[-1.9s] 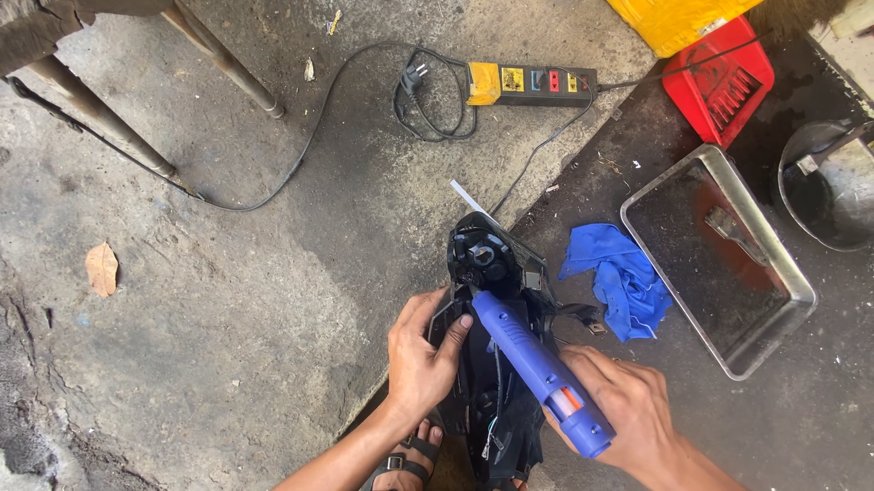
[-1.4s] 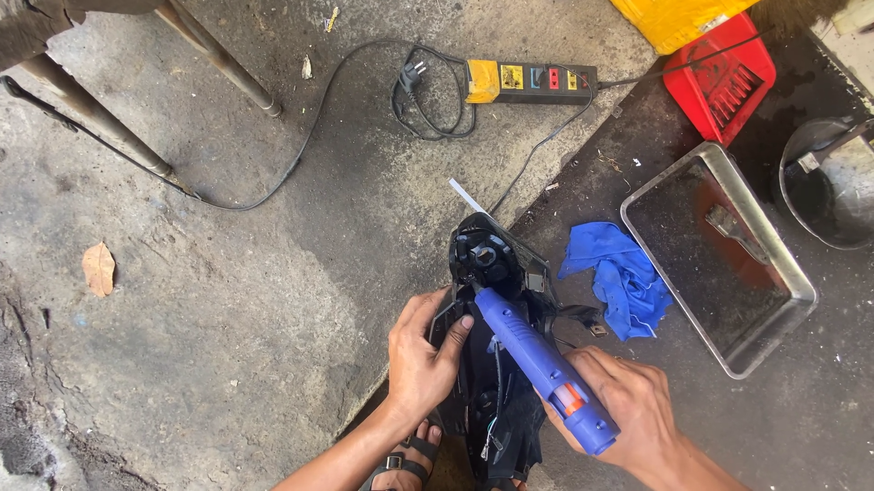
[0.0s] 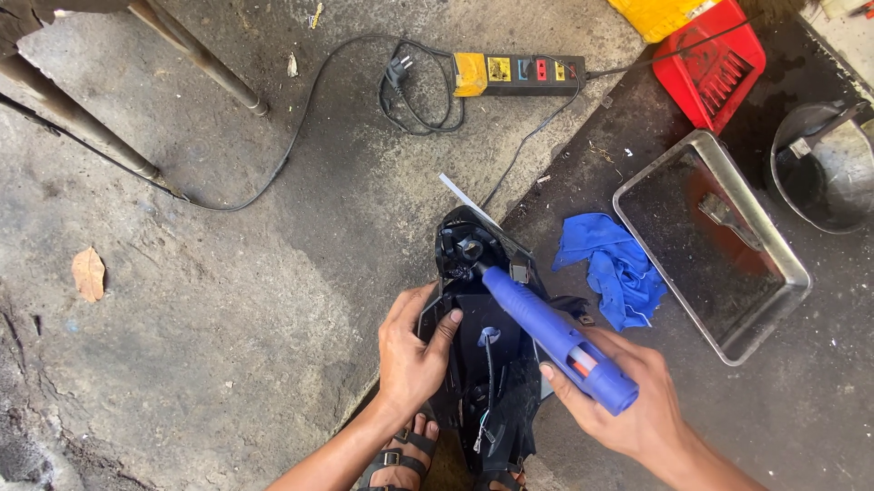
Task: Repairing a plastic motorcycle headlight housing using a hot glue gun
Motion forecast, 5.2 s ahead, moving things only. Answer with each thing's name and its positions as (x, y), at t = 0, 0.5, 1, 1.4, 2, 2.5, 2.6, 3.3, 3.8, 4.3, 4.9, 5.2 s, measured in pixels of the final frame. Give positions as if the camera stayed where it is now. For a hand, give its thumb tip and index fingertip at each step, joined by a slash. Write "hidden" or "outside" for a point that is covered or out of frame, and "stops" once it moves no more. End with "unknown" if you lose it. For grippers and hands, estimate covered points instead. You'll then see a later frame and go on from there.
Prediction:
black plastic headlight housing: (488, 345) (468, 319) (443, 286) (453, 285) (452, 283) (446, 285) (444, 285) (442, 285) (441, 285) (437, 285) stops
blue hot glue gun: (557, 338) (584, 364) (582, 441) (555, 402) (542, 391) (535, 392) (533, 394) (530, 402) (523, 396) (514, 388) stops
left hand: (457, 315)/(446, 286) (430, 291)/(419, 293) (400, 264)/(388, 267) (410, 268)/(396, 271) (411, 267)/(399, 265) (403, 269)/(390, 268) (402, 269)/(389, 269) (400, 268)/(388, 264) (399, 263)/(387, 259) (394, 265)/(383, 264) stops
right hand: (547, 376)/(564, 348) (566, 404)/(569, 374) outside/(601, 454) (559, 440)/(572, 418) (542, 428)/(564, 412) (536, 424)/(554, 409) (533, 425)/(552, 415) (534, 432)/(547, 407) (530, 424)/(552, 410) (520, 413)/(535, 396) (518, 416)/(533, 406) (520, 418)/(545, 414)

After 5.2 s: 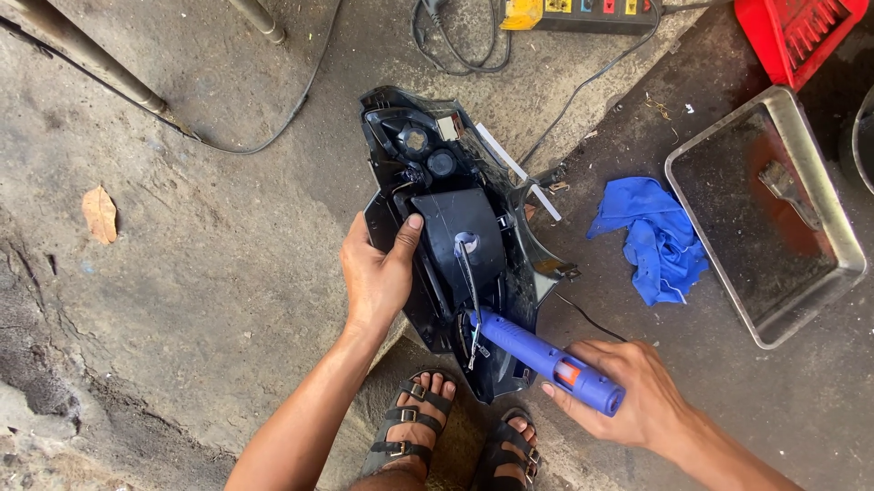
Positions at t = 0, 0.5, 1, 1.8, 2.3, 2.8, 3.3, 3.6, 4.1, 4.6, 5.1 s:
black plastic headlight housing: (462, 245) (442, 247) (398, 241) (369, 220) (392, 227) stops
blue hot glue gun: (546, 361) (537, 357) (508, 342) (535, 318) (542, 300) (593, 323) (629, 268) (622, 254) (616, 265) (600, 268) (568, 295)
long translucent glue stick: (519, 172) (519, 172) (519, 172) (519, 172) (519, 172) (517, 173) (549, 339) (553, 376) (554, 404) (567, 414) (684, 425)
left hand: (415, 223)/(402, 222) (401, 224)/(386, 232) (359, 217)/(349, 221) (354, 170)/(336, 158) (408, 173)/(383, 139) (545, 209)/(546, 207) (585, 316)/(603, 301) (582, 345)/(587, 345) (585, 349)/(583, 336) (588, 370)/(585, 327) (415, 238)/(376, 197)
right hand: (546, 392)/(573, 389) (538, 387)/(553, 370) (509, 382)/(516, 355) (528, 363)/(525, 328) (536, 342)/(533, 315) (586, 352)/(590, 346) (599, 309)/(643, 288) (597, 302)/(645, 275) (617, 313)/(652, 281) (588, 308)/(634, 267) (558, 336)/(565, 319)

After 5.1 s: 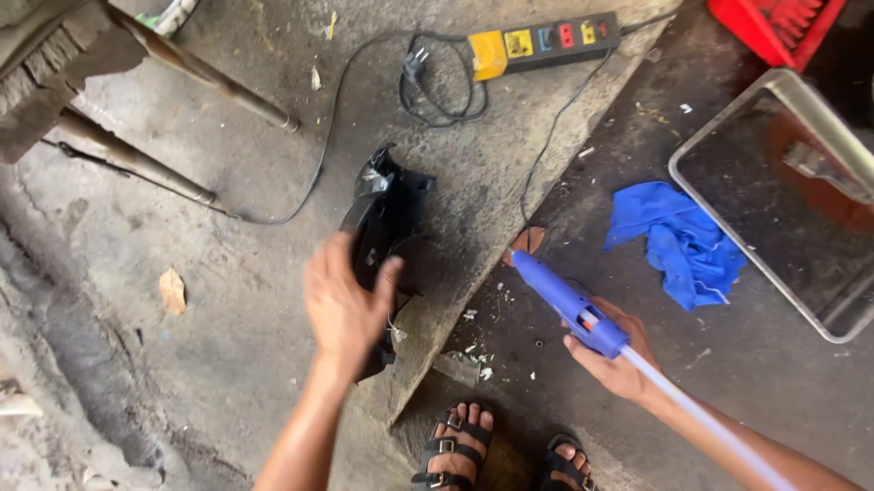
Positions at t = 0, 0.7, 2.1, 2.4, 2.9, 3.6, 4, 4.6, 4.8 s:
black plastic headlight housing: (382, 252) (375, 262) (456, 256) stops
blue hot glue gun: (569, 303) (536, 331) (538, 354) (546, 352) (549, 352) (543, 355) (547, 356) (542, 360) (541, 362)
long translucent glue stick: (710, 423) (728, 421) (728, 428) (743, 423) (751, 426) (743, 433) (750, 434) (737, 439) (736, 443)
left hand: (406, 267)/(367, 237) (354, 262)/(330, 220) (418, 277)/(418, 249) (420, 278)/(420, 246) stops
right hand: (566, 344)/(570, 326) (547, 369)/(544, 344) (546, 389)/(560, 372) (552, 389)/(568, 374) (556, 393)/(578, 379) (547, 392)/(572, 386) (555, 397)/(573, 376) (547, 396)/(573, 389) (548, 399)/(574, 399)

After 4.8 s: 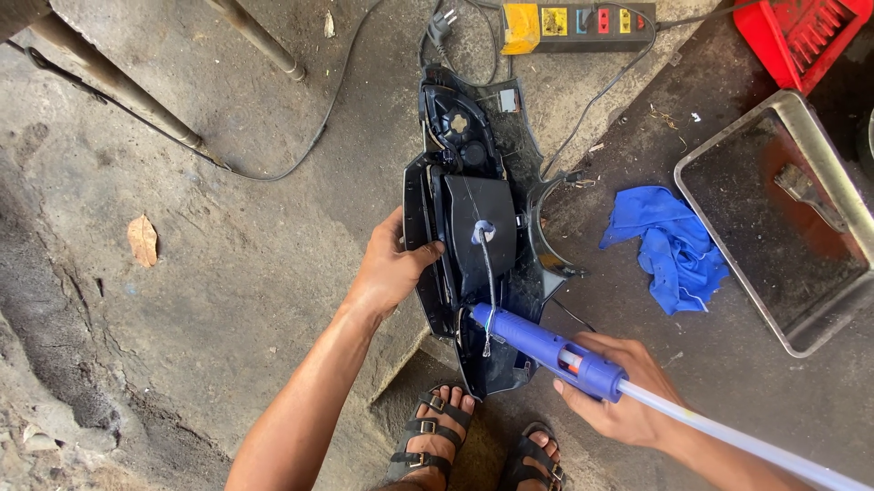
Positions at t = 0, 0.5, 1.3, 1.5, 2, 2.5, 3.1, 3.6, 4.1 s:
long translucent glue stick: (744, 442) (748, 445) (730, 458) (724, 461) (732, 457) (734, 456) (742, 449) (737, 453) (737, 456)
right hand: (554, 386)/(578, 388) (554, 385)/(575, 384) (555, 390)/(566, 379) (555, 389)/(564, 375) (551, 390)/(572, 390) (554, 388)/(575, 385) (554, 388)/(579, 388) (552, 390)/(573, 387) (552, 391)/(569, 383)

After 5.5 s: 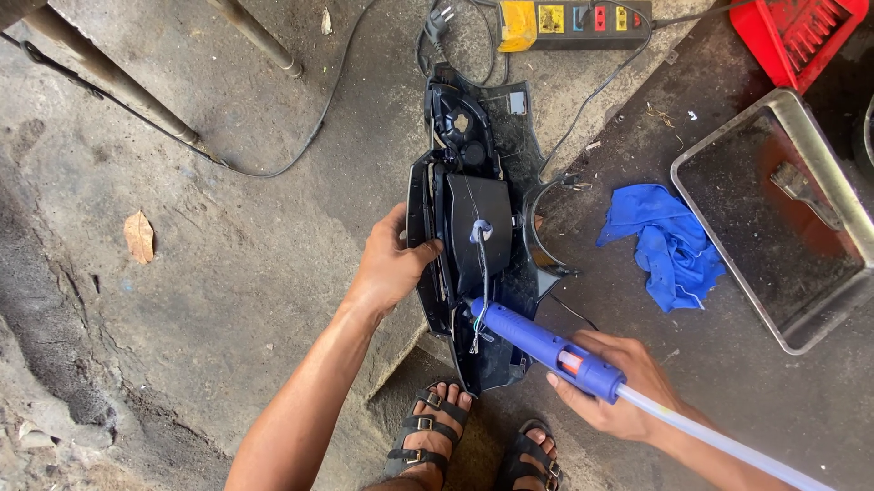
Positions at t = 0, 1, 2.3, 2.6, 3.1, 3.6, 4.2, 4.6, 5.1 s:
black plastic headlight housing: (479, 233) (482, 233) (476, 234) (465, 233) (409, 237) (339, 234) (268, 307) (251, 343) (243, 353)
blue hot glue gun: (548, 349) (549, 350) (567, 340) (594, 317) (710, 234) (650, 239) (464, 258) (402, 194) (371, 170)
long translucent glue stick: (737, 447) (738, 445) (765, 403) (787, 407) outside (784, 297) (645, 267) (544, 205) (498, 153)
left hand: (434, 251)/(437, 208) (437, 251)/(440, 211) (433, 252)/(434, 210) (421, 249)/(420, 207) (377, 248)/(368, 226) (308, 259)/(303, 245) (233, 340)/(227, 326) (216, 374)/(210, 357) (209, 382)/(202, 360)
right hand: (550, 384)/(568, 373) (552, 384)/(571, 382) (571, 379)/(592, 377) (593, 360)/(607, 348) (690, 274)/(677, 264) (607, 334)/(597, 266) (511, 336)/(482, 288) (438, 271)/(429, 215) (421, 228)/(412, 189)

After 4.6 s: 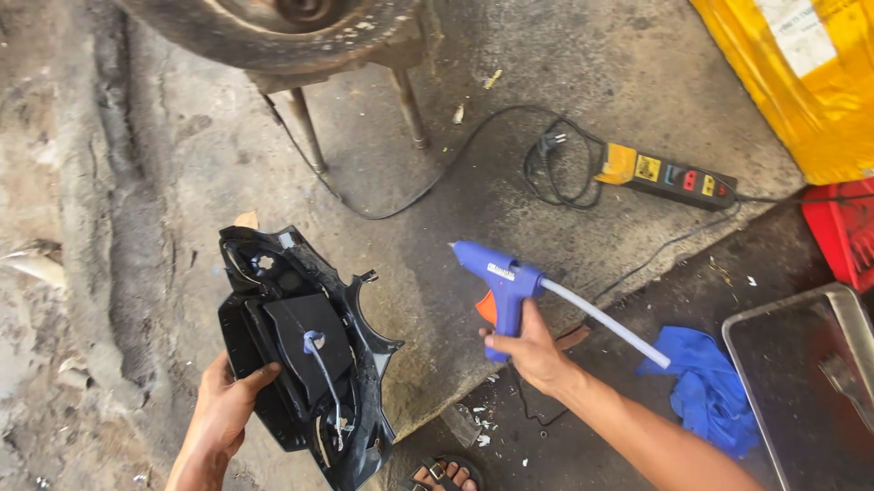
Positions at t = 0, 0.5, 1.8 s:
black plastic headlight housing: (307, 355) (300, 362) (551, 358)
blue hot glue gun: (501, 276) (474, 245) (448, 293)
long translucent glue stick: (608, 321) (574, 260) hidden
left hand: (271, 373)/(269, 355) (265, 379)/(264, 356) (518, 357)/(520, 339)
right hand: (493, 346)/(498, 293) (485, 302)/(486, 264) (652, 358)/(651, 341)

